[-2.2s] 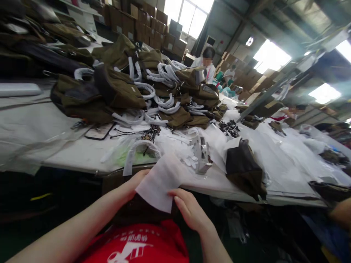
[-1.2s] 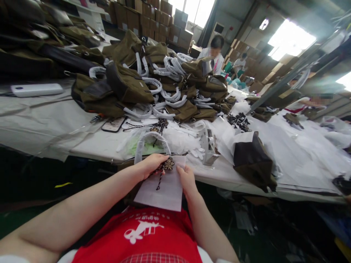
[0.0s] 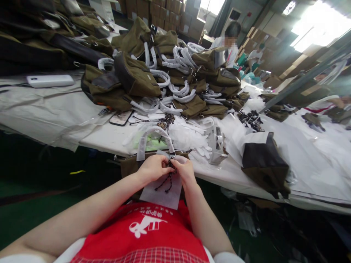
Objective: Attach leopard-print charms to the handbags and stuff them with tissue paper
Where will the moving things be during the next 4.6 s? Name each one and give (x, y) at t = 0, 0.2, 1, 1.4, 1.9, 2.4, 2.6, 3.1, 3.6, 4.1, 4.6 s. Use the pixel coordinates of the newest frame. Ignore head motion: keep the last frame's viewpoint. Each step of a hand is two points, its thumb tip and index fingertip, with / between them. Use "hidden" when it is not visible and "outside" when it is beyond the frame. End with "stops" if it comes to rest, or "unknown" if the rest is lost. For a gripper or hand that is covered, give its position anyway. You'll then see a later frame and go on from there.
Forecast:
white tissue paper sheet: (163, 186) (163, 184) (162, 183) (161, 186) (161, 189) (160, 188) (160, 183) (153, 187) (150, 186) (152, 190) (153, 189)
leopard-print charm with black cords: (169, 169) (172, 169) (170, 167) (167, 170) (168, 174) (165, 172) (164, 171) (161, 169) (158, 169) (156, 179) (157, 179)
left hand: (174, 168)/(167, 166) (166, 161)/(157, 149) (173, 162)/(172, 161) (170, 163)/(169, 165) (170, 162)/(169, 164) (170, 164)/(170, 160) (168, 162)/(170, 159) (165, 158)/(165, 161) (165, 157)/(166, 157) (167, 161)/(171, 158) (166, 163)/(170, 156)
right hand: (172, 159)/(172, 160) (173, 160)/(173, 160) (179, 164)/(182, 169) (170, 159)/(174, 165) (170, 158)/(173, 164) (174, 157)/(170, 160) (176, 158)/(175, 162) (167, 155)/(169, 167) (168, 156)/(168, 166) (172, 156)/(168, 165) (169, 156)/(167, 167)

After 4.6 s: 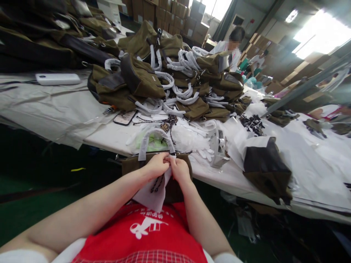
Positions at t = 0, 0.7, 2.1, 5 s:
left hand: (169, 164)/(173, 158) (174, 161)/(170, 166) (175, 162)/(172, 166) (174, 161)/(174, 169)
right hand: (171, 157)/(169, 168) (173, 155)/(171, 169) (229, 156)/(226, 158) (173, 159)/(175, 171)

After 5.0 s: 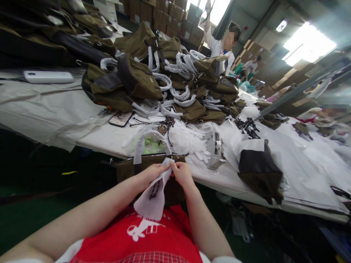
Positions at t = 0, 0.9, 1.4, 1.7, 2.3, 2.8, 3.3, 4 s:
white tissue paper sheet: (154, 194) (155, 184) stops
left hand: (172, 164)/(172, 171) (166, 175)/(164, 177) (163, 180)/(162, 180) (163, 182)/(161, 184) stops
right hand: (171, 161)/(173, 174) (160, 181)/(161, 183) (164, 168)/(164, 174) (169, 169)/(169, 174) (223, 157)/(222, 160) (224, 165)/(223, 168) (196, 173)/(197, 177) (164, 175)/(170, 182)

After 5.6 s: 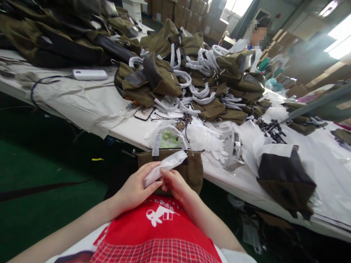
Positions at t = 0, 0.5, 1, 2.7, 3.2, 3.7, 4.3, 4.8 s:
white tissue paper sheet: (165, 168) (165, 166) (163, 167) (166, 174) (169, 174) stops
left hand: (159, 182)/(160, 165) (154, 173)/(160, 165) (151, 177)/(154, 178) (163, 185)/(160, 190) (167, 188)/(164, 190) (167, 189)/(165, 188) (167, 182)/(165, 185) (167, 180)/(168, 175)
right hand: (162, 169)/(161, 180) (163, 165)/(159, 177) (162, 171)/(158, 176) (246, 163)/(244, 165) (239, 166)/(239, 169) (197, 177)/(196, 181) (164, 186)/(166, 191) (162, 184)/(161, 186)

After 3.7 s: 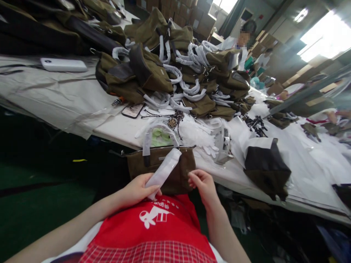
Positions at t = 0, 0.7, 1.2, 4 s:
olive handbag with wrapped handles: (161, 170) (161, 170) (161, 170) (272, 151)
olive handbag with dark leather base: (267, 169) (267, 169) (267, 169) (259, 162)
left hand: (162, 188)/(160, 187) (162, 181)/(159, 184) (162, 178)/(162, 173) unknown
right hand: (191, 174)/(191, 177) (159, 185)/(161, 190) (156, 183)/(155, 185) (282, 173)/(273, 175)

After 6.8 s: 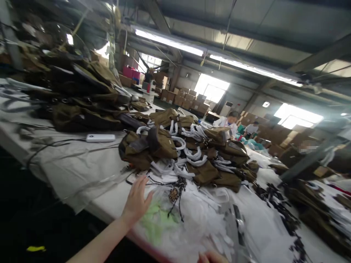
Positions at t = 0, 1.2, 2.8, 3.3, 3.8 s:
olive handbag with wrapped handles: (161, 144) (156, 245) outside outside outside
left hand: (150, 190)/(150, 179) outside outside outside outside

